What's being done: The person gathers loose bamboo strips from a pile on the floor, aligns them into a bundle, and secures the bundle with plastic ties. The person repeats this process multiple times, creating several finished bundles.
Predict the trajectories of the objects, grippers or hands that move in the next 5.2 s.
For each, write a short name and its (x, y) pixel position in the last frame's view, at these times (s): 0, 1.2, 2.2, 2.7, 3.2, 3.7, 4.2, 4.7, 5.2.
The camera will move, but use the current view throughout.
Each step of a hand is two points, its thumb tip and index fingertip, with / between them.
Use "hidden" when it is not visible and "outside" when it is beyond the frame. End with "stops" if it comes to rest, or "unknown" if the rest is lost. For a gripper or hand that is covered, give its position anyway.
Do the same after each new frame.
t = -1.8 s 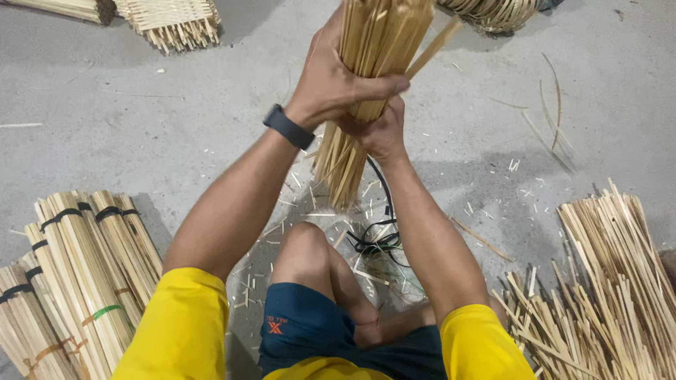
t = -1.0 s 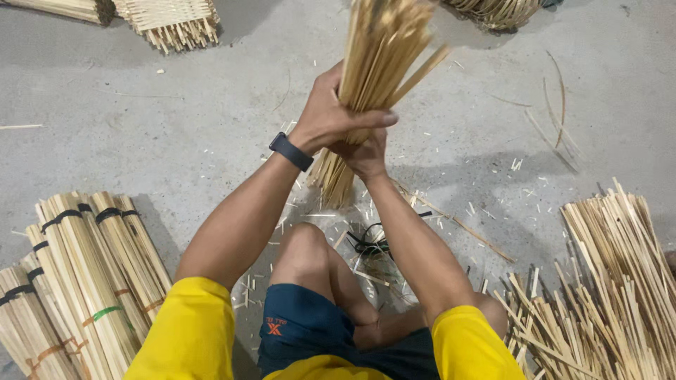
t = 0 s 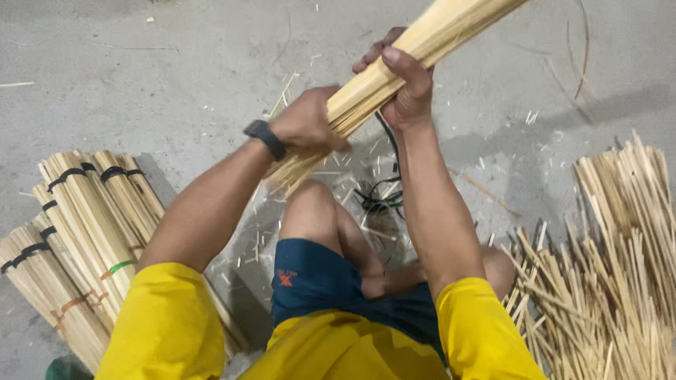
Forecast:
bundle of bamboo strips: (380, 81) (353, 187) (336, 187) (352, 178) (409, 167) (404, 162) (382, 149) (429, 201) (409, 231)
white plastic tie: hidden hidden hidden (374, 198) (424, 181) (477, 167) (433, 170) (383, 172) (404, 219)
tangle of black, green and orange ties: (380, 196) (380, 196) (380, 196) (380, 196) (411, 201) (464, 184) (462, 204) stops
left hand: (343, 152)/(347, 105) (356, 212)/(351, 186) (379, 181)/(370, 179) (352, 196)/(348, 177) (418, 187)/(422, 173) (418, 176)/(418, 158) (392, 170)/(387, 153) (386, 216)/(397, 201) (381, 229)/(409, 209)
right hand: (385, 53)/(383, 39) (396, 122)/(392, 117) (428, 166)/(423, 165) (387, 198)/(390, 196) (428, 187)/(430, 183) (483, 183)/(477, 179) (550, 164)/(537, 173) (410, 219)/(406, 218) (425, 195)/(422, 188)

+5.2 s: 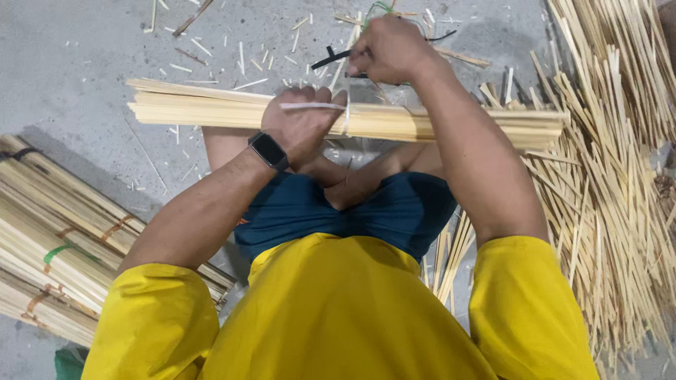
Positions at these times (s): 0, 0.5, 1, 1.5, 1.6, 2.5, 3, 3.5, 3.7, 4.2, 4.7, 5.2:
bundle of bamboo strips: (349, 119) (361, 116) (375, 144) (381, 150) (383, 149) (378, 142) (391, 143) stops
white plastic tie: (342, 109) (346, 118) (367, 145) (374, 143) (373, 143) (369, 142) (370, 144) (378, 152) (377, 149) (372, 150) (372, 143) (371, 141)
left hand: (317, 128)/(340, 93) (336, 149)/(341, 126) (347, 166)/(359, 144) (364, 161)/(360, 128) (366, 159)/(364, 126) (357, 167)/(349, 160) (363, 164)/(386, 135) (363, 157)/(380, 151) (365, 157)/(386, 152) (364, 149)/(372, 144) (359, 144)/(372, 143) (364, 133)/(360, 127)
right hand: (360, 71)/(354, 63) (406, 112)/(409, 102) (374, 161)/(376, 160) (378, 142)/(376, 141) (379, 147)/(378, 151) (367, 157)/(362, 160) (379, 153)/(372, 155) (388, 152)/(386, 150) (391, 147)/(391, 148) (376, 158)/(378, 155) (379, 148)/(375, 139) (382, 159)/(385, 158)

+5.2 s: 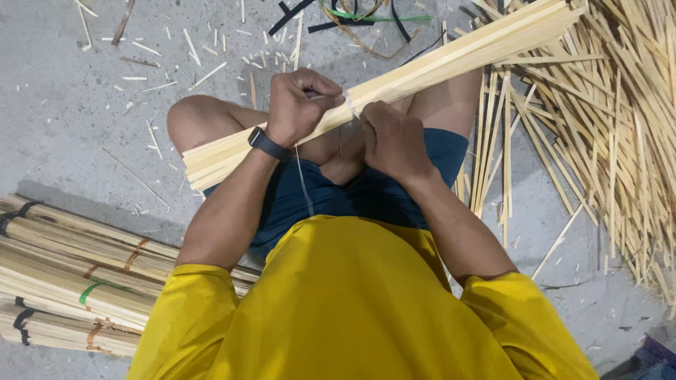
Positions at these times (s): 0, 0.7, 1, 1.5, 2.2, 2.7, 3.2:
white plastic tie: (350, 104) (348, 98) (345, 88) (351, 96) (350, 96) (359, 104) (360, 100)
left hand: (340, 96)/(334, 91) (346, 91)/(343, 84) (342, 68)/(343, 71) (340, 66)/(342, 73) (344, 102)/(343, 100) (351, 102)/(351, 93) (363, 107)/(351, 99)
right hand: (366, 121)/(368, 120) (361, 123)/(351, 116) (359, 117)/(357, 94) (375, 99)/(360, 100) (354, 107)/(355, 95) (369, 106)/(371, 102) (362, 104)/(367, 93)

